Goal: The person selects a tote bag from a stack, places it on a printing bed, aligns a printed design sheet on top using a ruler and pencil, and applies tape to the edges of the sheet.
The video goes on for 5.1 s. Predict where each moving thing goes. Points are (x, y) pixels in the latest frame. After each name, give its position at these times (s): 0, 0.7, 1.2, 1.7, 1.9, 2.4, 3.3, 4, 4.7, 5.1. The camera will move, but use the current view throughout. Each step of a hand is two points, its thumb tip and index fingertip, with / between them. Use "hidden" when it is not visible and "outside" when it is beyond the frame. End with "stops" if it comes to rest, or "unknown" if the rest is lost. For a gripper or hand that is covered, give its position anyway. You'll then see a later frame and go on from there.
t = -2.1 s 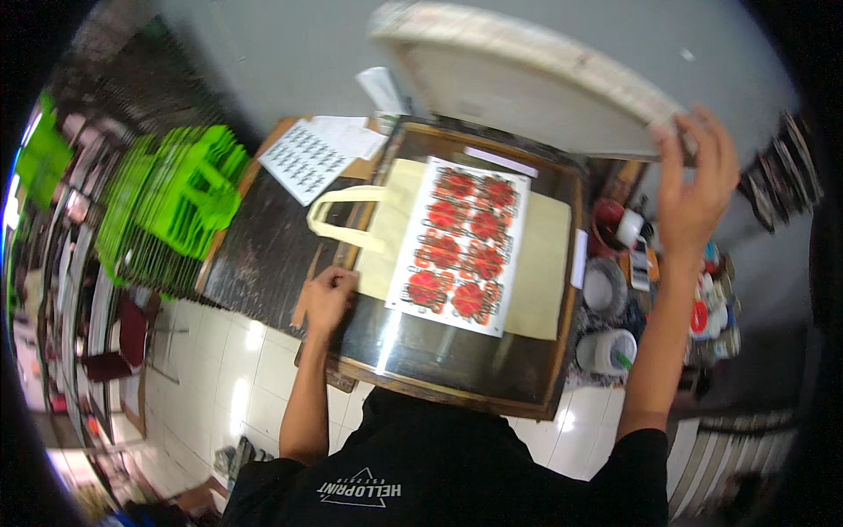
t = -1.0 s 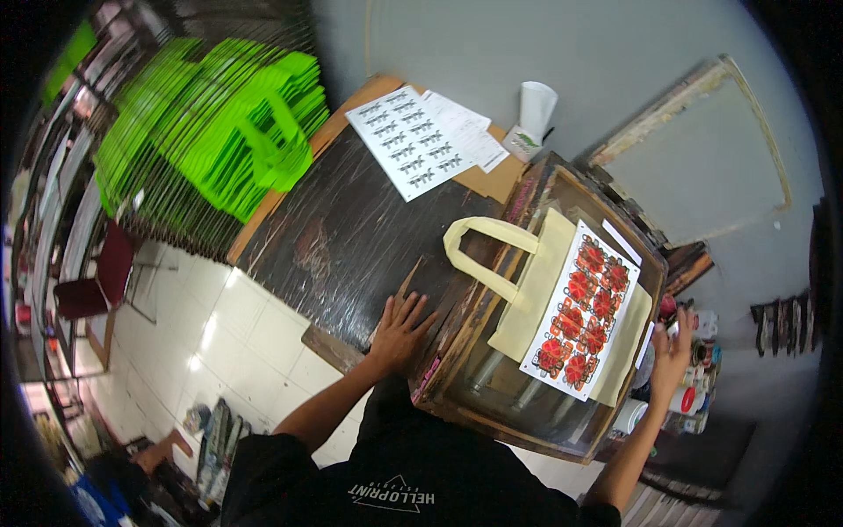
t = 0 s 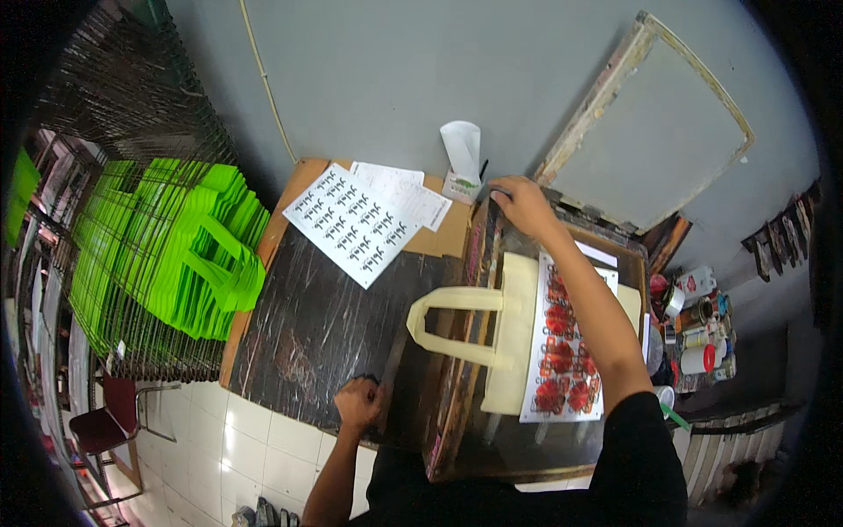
cream tote bag: (553, 337) (553, 337) (553, 337) (553, 337) (553, 337) (549, 340) (543, 354) (539, 357) (527, 356) (525, 355)
red floral design sheet: (566, 343) (566, 343) (566, 343) (566, 343) (566, 343) (546, 339) (551, 352) (552, 354) (543, 353) (542, 345)
steel ruler: (393, 369) (393, 369) (393, 369) (454, 397) (571, 377) (657, 415) (638, 362) (617, 356) (605, 356) (606, 355)
black pencil: (483, 170) (498, 155) (660, 372) (593, 462) (619, 467) (671, 462) (680, 383) (655, 361) (646, 355) (645, 356)
left hand: (382, 385)/(373, 392) (383, 390)/(373, 397) (365, 387)/(359, 391) (487, 450)/(480, 452) (582, 453)/(576, 445) (511, 390)/(486, 354) (601, 411)/(600, 382) (588, 392)/(590, 368) (580, 380)/(581, 354) (579, 381)/(586, 353)
right hand: (498, 195)/(493, 182) (501, 163)/(499, 149) (656, 341)/(657, 332) (586, 441)/(585, 422) (610, 445)/(610, 431) (673, 436)/(661, 443) (669, 366)/(672, 369) (637, 353)/(644, 350) (629, 352)/(637, 347) (628, 351)/(636, 346)

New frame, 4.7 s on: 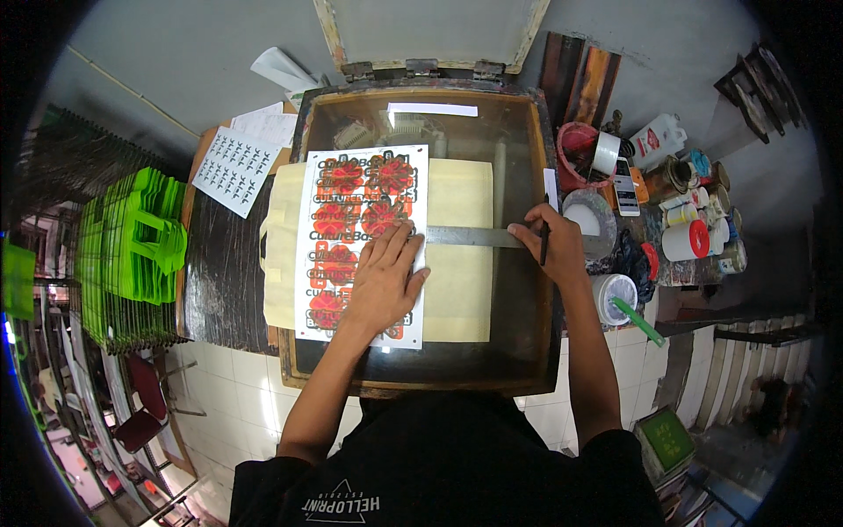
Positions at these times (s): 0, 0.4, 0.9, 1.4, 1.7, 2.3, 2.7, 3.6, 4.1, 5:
black pencil: (544, 232) (544, 233) (544, 245) (533, 258) (531, 269) (537, 267) stops
right hand: (514, 229)/(532, 221) (514, 228)/(532, 220) (519, 233)/(536, 217) (512, 251)/(522, 231) (510, 255)/(520, 236) stops

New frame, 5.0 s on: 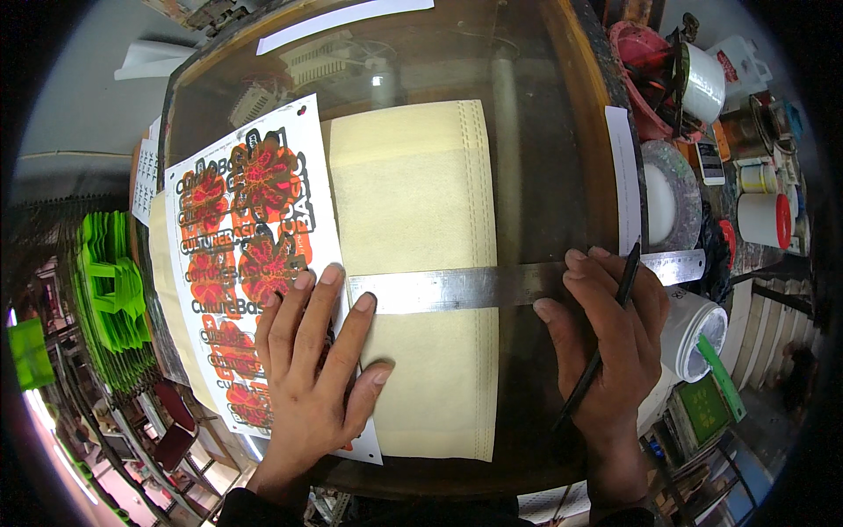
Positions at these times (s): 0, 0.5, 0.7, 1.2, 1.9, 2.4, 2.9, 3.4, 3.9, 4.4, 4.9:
steel ruler: (529, 283) (529, 283) (530, 283) (528, 283) (529, 283) (541, 280) (544, 275) stops
black pencil: (599, 336) (596, 337) (595, 337) (594, 338) (595, 338) (557, 337) (569, 332) (573, 336) (574, 335) (575, 336) (652, 369)
right hand: (544, 310)/(566, 277) (543, 311)/(564, 281) (543, 310)/(561, 283) (543, 310)/(560, 286) (545, 308)/(562, 283) (545, 323)/(528, 278) (555, 318)/(537, 276) (549, 320)/(535, 278) (547, 323)/(533, 281) (546, 321)/(536, 279) (608, 344)/(600, 268)

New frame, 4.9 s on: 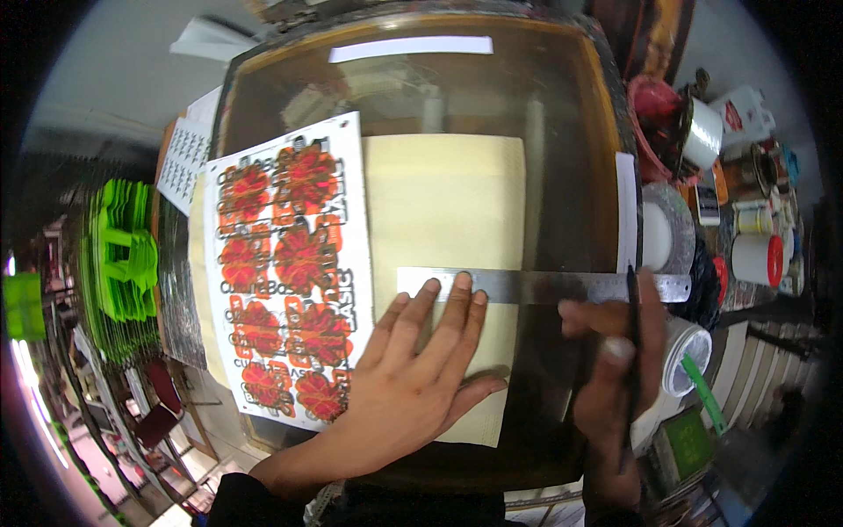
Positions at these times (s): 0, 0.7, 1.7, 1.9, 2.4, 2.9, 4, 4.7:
cream tote bag: (362, 277) (362, 277) (362, 277) (362, 277) (362, 277) (362, 277) (357, 284) (349, 238)
red floral design sheet: (285, 273) (285, 273) (285, 273) (285, 273) (285, 273) (285, 273) (284, 282) (282, 234)
steel ruler: (547, 287) hidden hidden hidden (509, 277) (541, 287) (576, 242) (530, 293)
black pencil: (631, 366) (424, 196) (392, 203) (389, 205) (444, 137) (682, 341) (709, 315) (672, 286)
left hand: (493, 382)/(477, 301) (513, 388)/(491, 313) (519, 387)/(493, 311) (518, 389)/(494, 311) (516, 387)/(493, 301) (495, 384)/(473, 298) (405, 374)/(359, 298) (436, 377)/(425, 315)
right hand: (595, 344)/(593, 283) (416, 267)/(417, 255) (394, 264)/(406, 253) (399, 268)/(405, 253) (415, 212)/(416, 204) (651, 282)/(660, 252) (659, 297)/(689, 259) (619, 279)/(651, 247)

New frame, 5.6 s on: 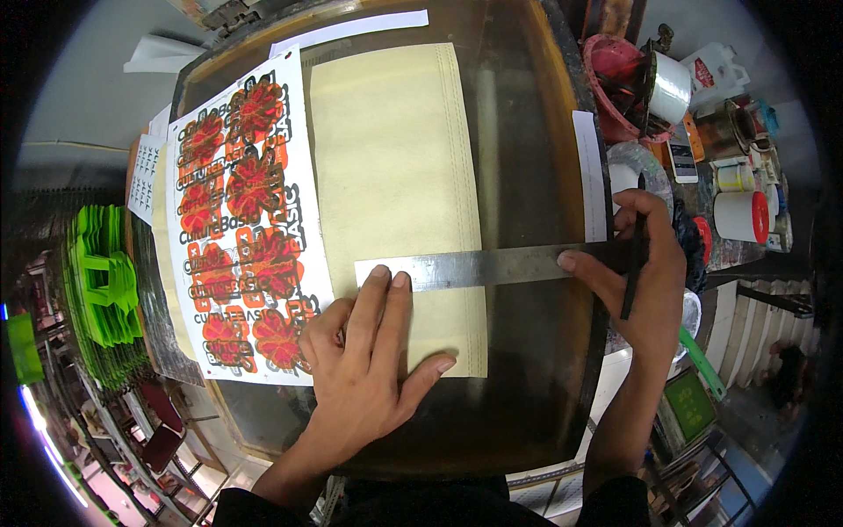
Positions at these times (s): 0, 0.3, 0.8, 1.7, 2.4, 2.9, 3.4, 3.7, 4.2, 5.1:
steel ruler: (507, 266) (506, 268) (504, 270) (501, 270) (503, 271) (503, 269) (502, 270) (503, 271) (501, 271) (471, 269)
black pencil: (635, 250) (638, 248) (638, 249) (636, 248) (636, 249) (636, 247) (636, 247) (637, 248) (635, 249) (507, 198)
right hand: (570, 258)/(622, 202) (569, 260)/(622, 198) (567, 264)/(622, 196) (566, 265)/(621, 196) (567, 263)/(620, 197) (567, 263)/(618, 198) (569, 264)/(619, 196) (567, 266)/(619, 196) (565, 266)/(618, 197) (444, 246)/(439, 218)

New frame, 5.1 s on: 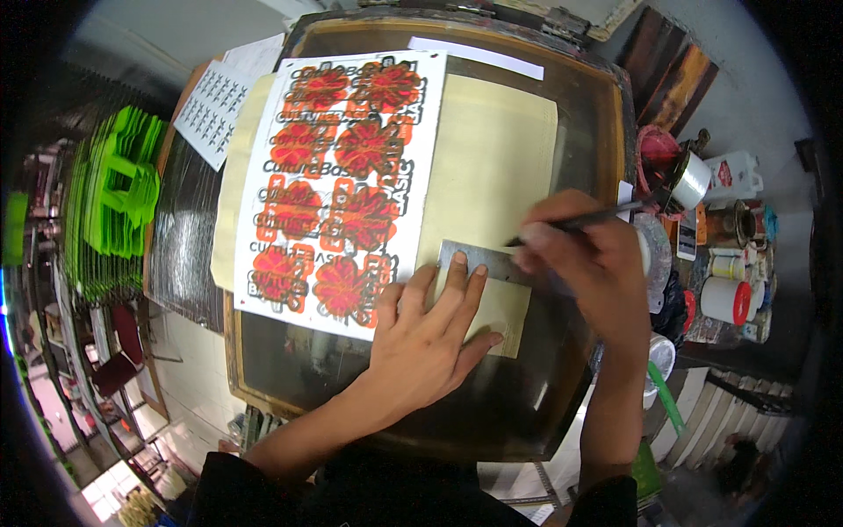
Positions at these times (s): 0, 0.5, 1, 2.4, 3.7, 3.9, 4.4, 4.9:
steel ruler: (520, 270) hidden hidden (573, 288) (328, 397) (310, 412) (291, 453) (287, 426)
black pencil: (577, 221) (452, 184) (444, 186) (658, 308) (437, 417) (406, 434) (367, 475) (437, 450)
left hand: (486, 335)/(479, 272) (500, 334)/(484, 272) (503, 334)/(483, 274) (491, 371)/(488, 314) (347, 404)/(349, 403) (330, 423)/(331, 420) (299, 462)/(314, 455) (289, 432)/(296, 417)
right hand: (529, 241)/(526, 222) (443, 227)/(446, 222) (438, 230)/(441, 219) (652, 277)/(667, 286) (453, 427)/(463, 394) (422, 442)/(429, 413) (372, 473)/(373, 460) (435, 450)/(439, 434)

